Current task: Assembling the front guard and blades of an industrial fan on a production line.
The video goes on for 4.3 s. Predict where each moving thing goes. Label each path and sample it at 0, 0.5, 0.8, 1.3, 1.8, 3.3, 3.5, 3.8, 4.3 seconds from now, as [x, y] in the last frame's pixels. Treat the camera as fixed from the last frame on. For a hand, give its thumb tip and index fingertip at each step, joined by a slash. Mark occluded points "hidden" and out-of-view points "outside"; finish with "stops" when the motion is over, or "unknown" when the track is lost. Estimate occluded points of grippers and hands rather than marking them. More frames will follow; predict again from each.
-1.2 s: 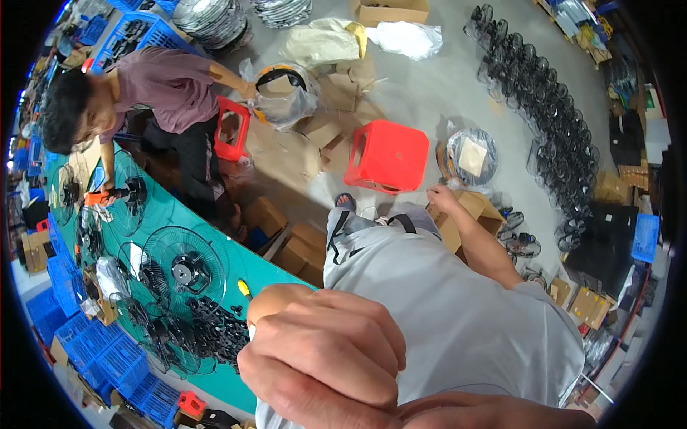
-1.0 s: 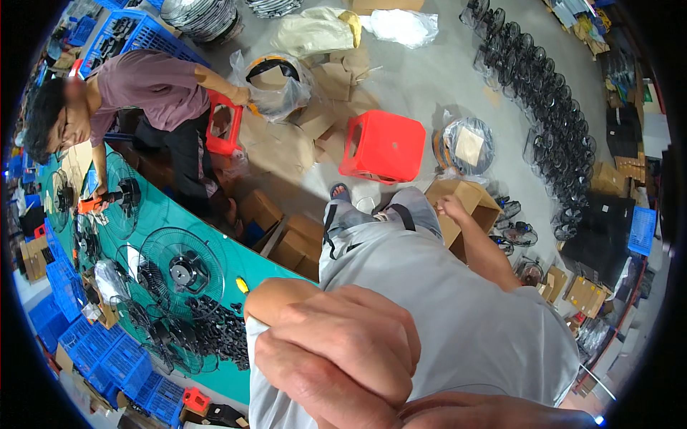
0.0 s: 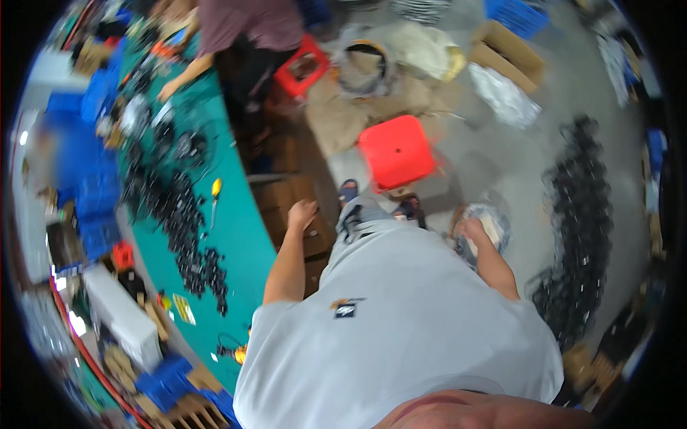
left hand: [321, 203]/[318, 207] [367, 197]/[361, 200] [349, 203]/[348, 205] [317, 221]/[319, 224] [370, 195]/[367, 197] [482, 76]/[477, 78] [496, 91]/[489, 91] [527, 103]/[518, 102] [533, 97]/[525, 99]
right hand: [461, 225]/[463, 227] [468, 215]/[466, 217] [469, 229]/[469, 233] [444, 206]/[444, 206] [477, 202]/[475, 206] [528, 183]/[526, 186] [524, 204]/[519, 207] [557, 201]/[554, 201] [573, 171]/[571, 172]

